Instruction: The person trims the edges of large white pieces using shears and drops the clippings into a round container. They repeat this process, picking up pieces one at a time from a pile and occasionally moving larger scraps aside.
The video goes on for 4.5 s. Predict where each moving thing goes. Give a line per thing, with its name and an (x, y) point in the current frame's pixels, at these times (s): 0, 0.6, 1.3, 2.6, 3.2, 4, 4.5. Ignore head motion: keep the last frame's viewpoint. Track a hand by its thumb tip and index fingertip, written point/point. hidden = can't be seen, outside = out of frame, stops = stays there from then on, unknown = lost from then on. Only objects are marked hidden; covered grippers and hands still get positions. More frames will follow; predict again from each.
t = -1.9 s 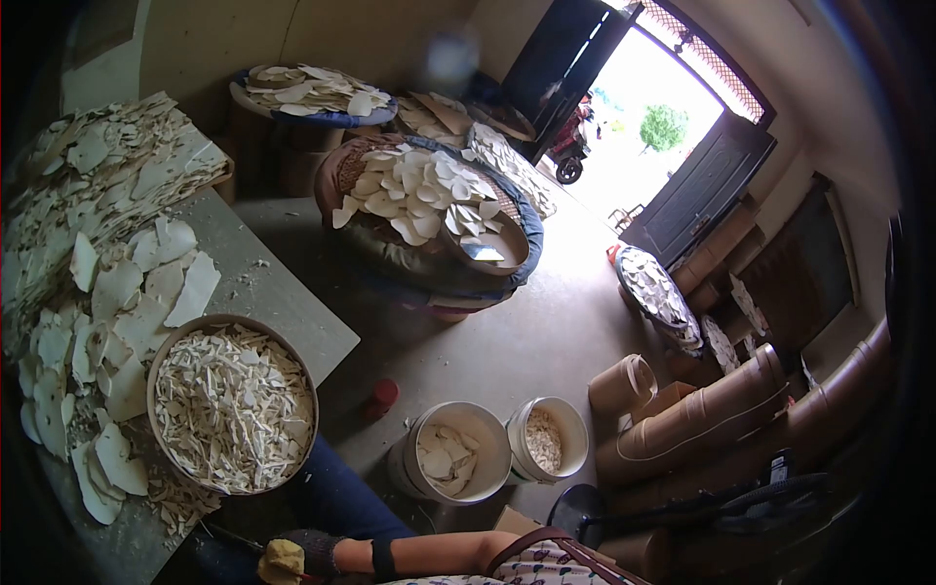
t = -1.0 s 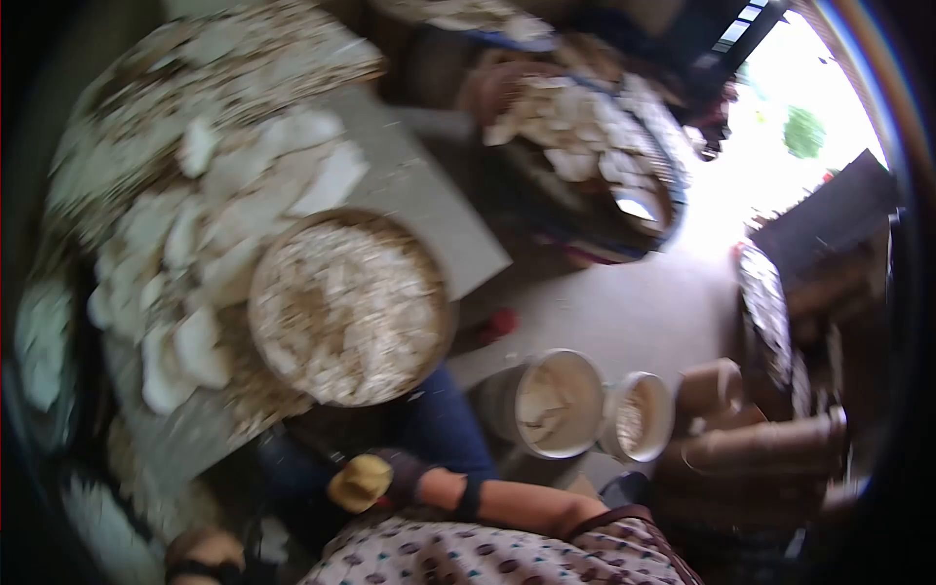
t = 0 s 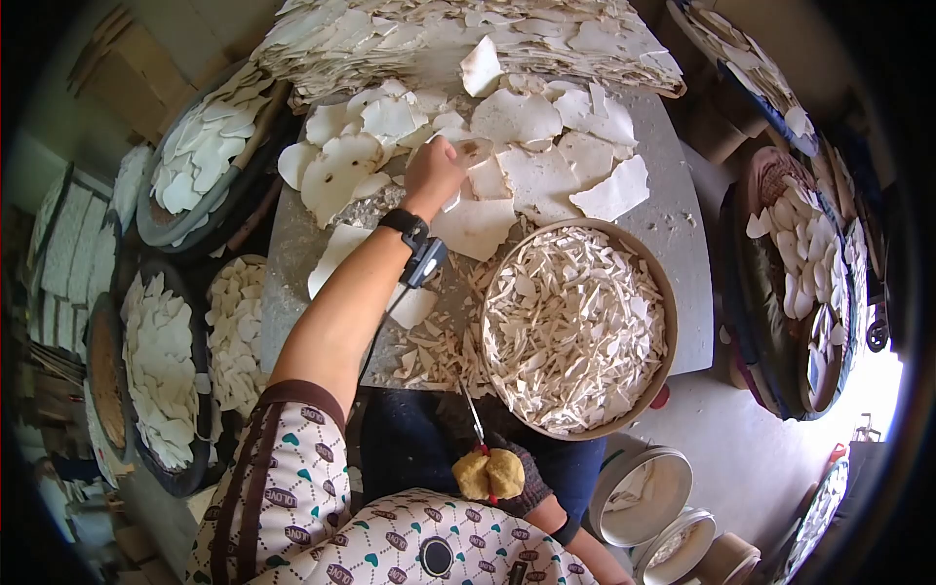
shears with yellow padded handles: (483, 450) (477, 455) (470, 470) (478, 474) (461, 437) stops
small brown-stained scrap: (471, 151) (480, 149) (297, 358) hidden hidden hidden hidden
small rounded white piece: hidden hidden (411, 238) (451, 192) (425, 398) (427, 407) (432, 391)
left hand: (458, 172)/(451, 155) (463, 180)/(486, 161) (285, 352)/(289, 330) (451, 206)/(430, 197) (426, 404)/(422, 381) (422, 406)/(430, 389) (426, 391)/(427, 366)
right hand: (478, 463)/(475, 453) (468, 483)/(472, 458) (466, 483)/(463, 469) (475, 496)/(471, 475) (466, 451)/(448, 438) (440, 479)/(440, 454) (446, 468)/(444, 453)

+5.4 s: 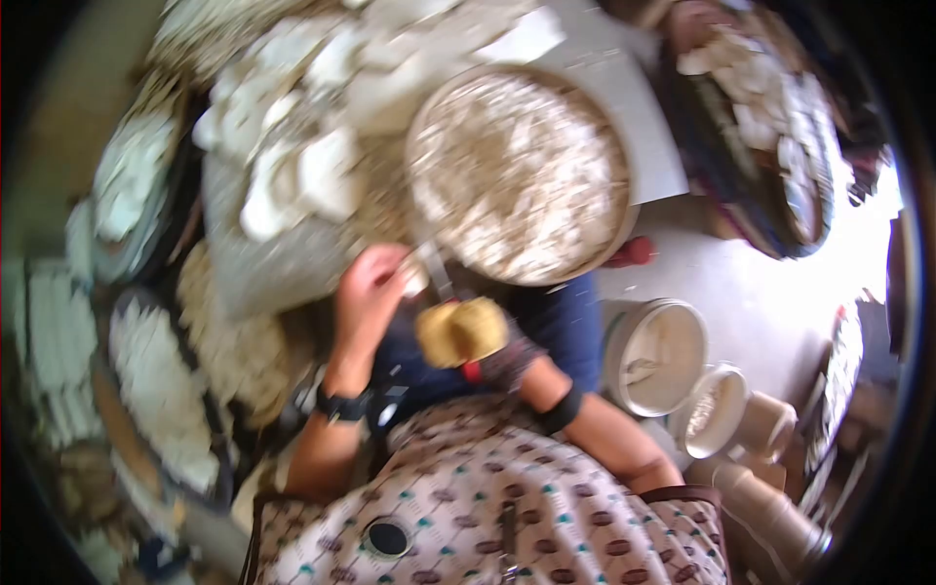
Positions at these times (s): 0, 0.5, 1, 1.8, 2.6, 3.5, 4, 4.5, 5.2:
shears with yellow padded handles: (449, 304) (439, 316) (431, 344) (449, 347) (464, 333) (466, 334) (454, 348) (455, 357) (474, 327)
small rounded white piece: (414, 275) (397, 250) (370, 287) hidden hidden hidden hidden hidden hidden
large white slice: (383, 97) (383, 97) (383, 97) (383, 97) (383, 97) (374, 102) (328, 93) (269, 177) (338, 219)
left hand: (404, 272)/(402, 252) (387, 254)/(385, 232) (352, 290)/(350, 269) (227, 296)/(223, 279) (346, 112)/(346, 99) (357, 73)/(354, 64) (282, 68)/(278, 61) (237, 187)/(238, 174) (302, 268)/(319, 256)
right hand: (444, 348)/(434, 328) (433, 354)/(430, 326) (441, 378)/(441, 358) (449, 376)/(452, 362) (471, 350)/(466, 330) (470, 353)/(466, 325) (459, 379)/(455, 344) (459, 388)/(457, 358) (490, 334)/(474, 332)

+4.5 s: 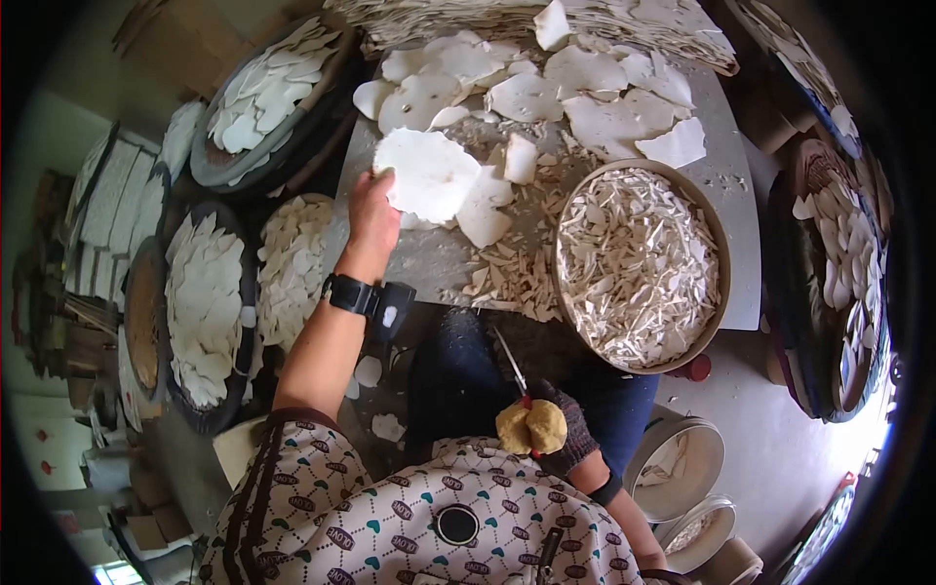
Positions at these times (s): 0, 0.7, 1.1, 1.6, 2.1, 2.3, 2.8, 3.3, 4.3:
shears with yellow padded handles: (526, 402) (551, 383) (548, 384) (543, 372) (533, 375) (531, 372) (530, 366) (529, 359) (535, 335)
large white slice: (427, 174) (489, 248) (470, 244) (511, 287) (509, 283) (517, 293) (521, 287) (506, 243) (484, 250)
left hand: (394, 169)/(397, 157) (438, 273)/(462, 271) (453, 272)/(439, 230) (468, 301)/(464, 255) (483, 297)/(472, 247) (488, 302)/(483, 253) (492, 293)/(494, 252) (478, 259)/(487, 262) (475, 269)/(477, 251)
right hand: (518, 430)/(527, 404) (561, 394)/(548, 387) (563, 387)/(550, 391) (559, 379)/(544, 371) (542, 390)/(530, 378) (536, 391)/(525, 380) (541, 375)/(528, 371) (535, 365)/(520, 357) (511, 363)/(515, 347)

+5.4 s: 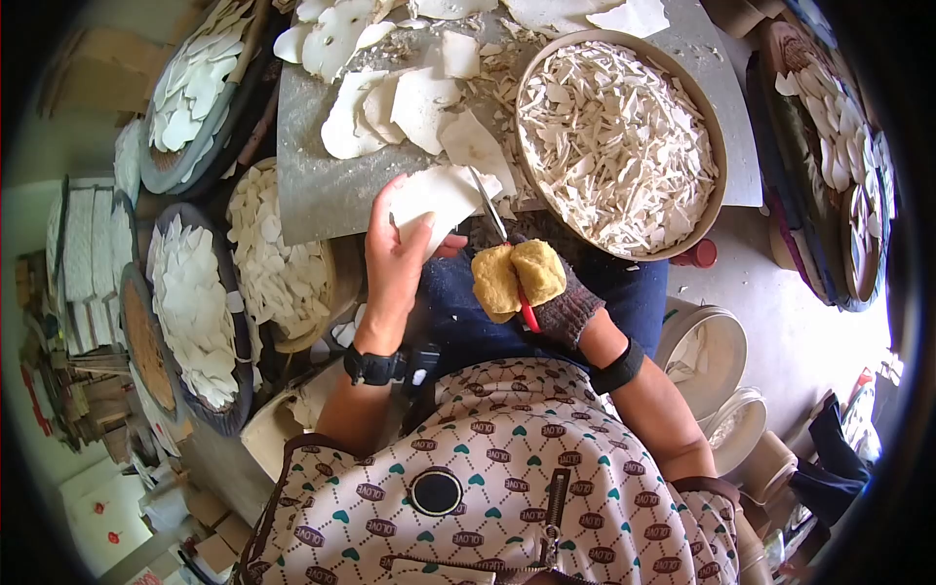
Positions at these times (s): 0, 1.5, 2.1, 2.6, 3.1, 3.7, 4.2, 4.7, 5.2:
shears with yellow padded handles: (509, 249) (518, 262) (519, 268) (522, 265) (525, 271) (527, 266) (510, 299) (509, 325) (518, 313)
large white slice: (437, 202) (451, 205) (459, 227) (464, 205) (469, 221) (460, 226) (222, 266) hidden hidden
oblong white cut piece: (477, 148) (477, 148) (477, 148) (477, 148) (477, 148) (477, 148) (477, 148) (477, 148) (403, 116)
left hand: (432, 218)/(411, 180) (441, 205)/(436, 176) (451, 221)/(456, 189) (451, 210)/(446, 182) (459, 218)/(463, 190) (457, 217)/(438, 183) (221, 286)/(214, 277) (465, 175)/(455, 182) (380, 136)/(372, 127)
right hand: (495, 291)/(484, 271) (520, 282)/(500, 277) (522, 288)/(507, 275) (508, 302)/(501, 286) (508, 316)/(505, 296) (511, 310)/(506, 289) (511, 332)/(507, 316) (505, 355)/(500, 328) (514, 335)/(506, 318)

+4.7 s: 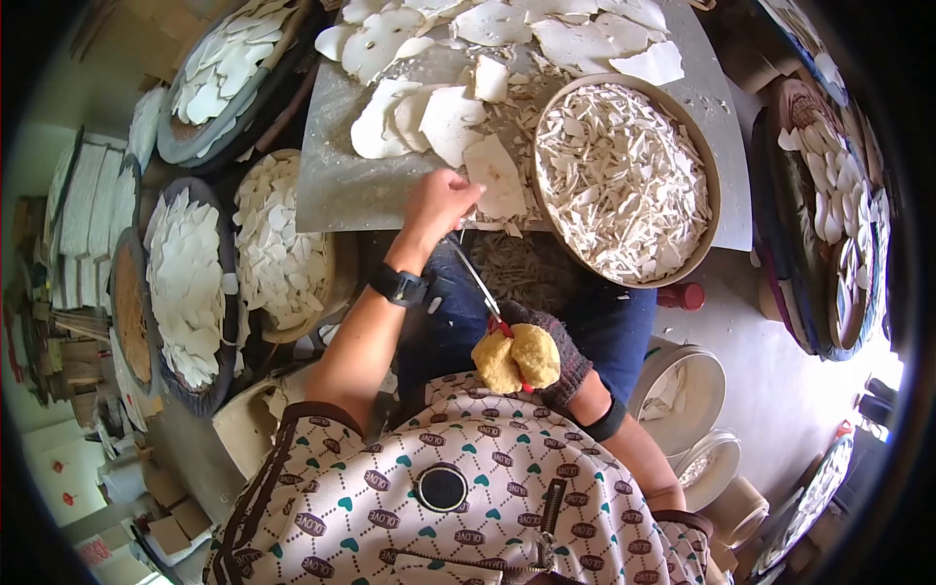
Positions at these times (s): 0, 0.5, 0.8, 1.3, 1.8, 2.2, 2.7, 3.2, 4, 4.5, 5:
shears with yellow padded handles: (505, 331) (514, 321) (514, 316) (522, 276) (512, 251) (519, 251) (512, 264) (514, 275) (481, 323) (504, 328) (494, 323)
oblong white cut piece: (494, 175) (434, 127) (438, 143) (500, 196) (499, 192) (481, 210) (464, 200) (480, 213) hidden hidden hidden
small white offcut: hidden hidden hidden hidden hidden (508, 176) (508, 176) (508, 176) (508, 176) (488, 171) (263, 406)
left hand: (481, 189)/(471, 195) (411, 141)/(404, 131) (424, 166)/(418, 151) (480, 209)/(477, 182) (477, 200)/(479, 179) (474, 203)/(478, 184) (465, 198)/(450, 175) (480, 215)/(480, 189) (372, 197)/(374, 188) (474, 170)/(465, 168) (262, 388)/(267, 380)
right hand: (499, 358)/(496, 333) (508, 342)/(502, 325) (511, 334)/(505, 321) (520, 298)/(510, 288) (497, 291)/(489, 270) (501, 290)/(498, 266) (493, 304)/(487, 285) (492, 320)/(487, 295) (479, 357)/(477, 325) (498, 343)/(488, 326) (492, 336)/(478, 328)

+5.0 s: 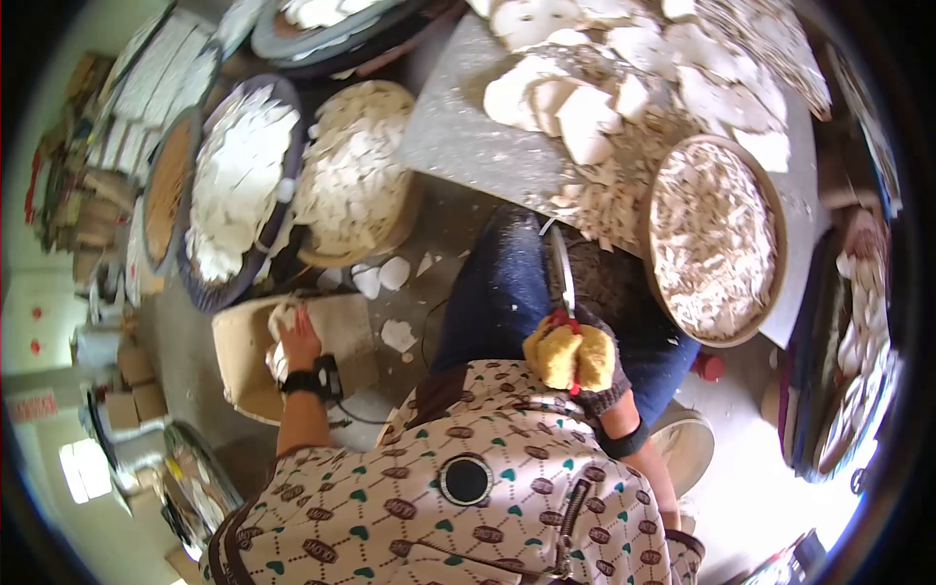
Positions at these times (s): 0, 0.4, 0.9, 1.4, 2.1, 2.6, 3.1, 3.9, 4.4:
shears with yellow padded handles: (570, 322) (564, 343) (583, 343) (579, 337) (582, 343) (578, 345) (626, 286) (611, 292) (614, 287)
rectangular white piece with brown edge: (632, 97) (632, 97) (632, 97) (638, 101) (606, 136) (618, 157) (617, 229) (618, 221) (620, 240)
left hand: (289, 304)/(296, 298) (573, 186)/(570, 168) (623, 231)/(620, 221) (633, 108)/(611, 98) (591, 137)/(593, 116) (597, 158)/(603, 147) (616, 234)/(617, 212) (617, 221)/(619, 192) (620, 237)/(626, 213)
right hand: (564, 333)/(553, 322) (552, 370)/(559, 338) (576, 354)/(580, 332) (577, 360)/(585, 330) (582, 344)/(579, 334) (581, 343)/(574, 336) (627, 306)/(623, 291) (580, 320)/(584, 299) (582, 316)/(585, 295)

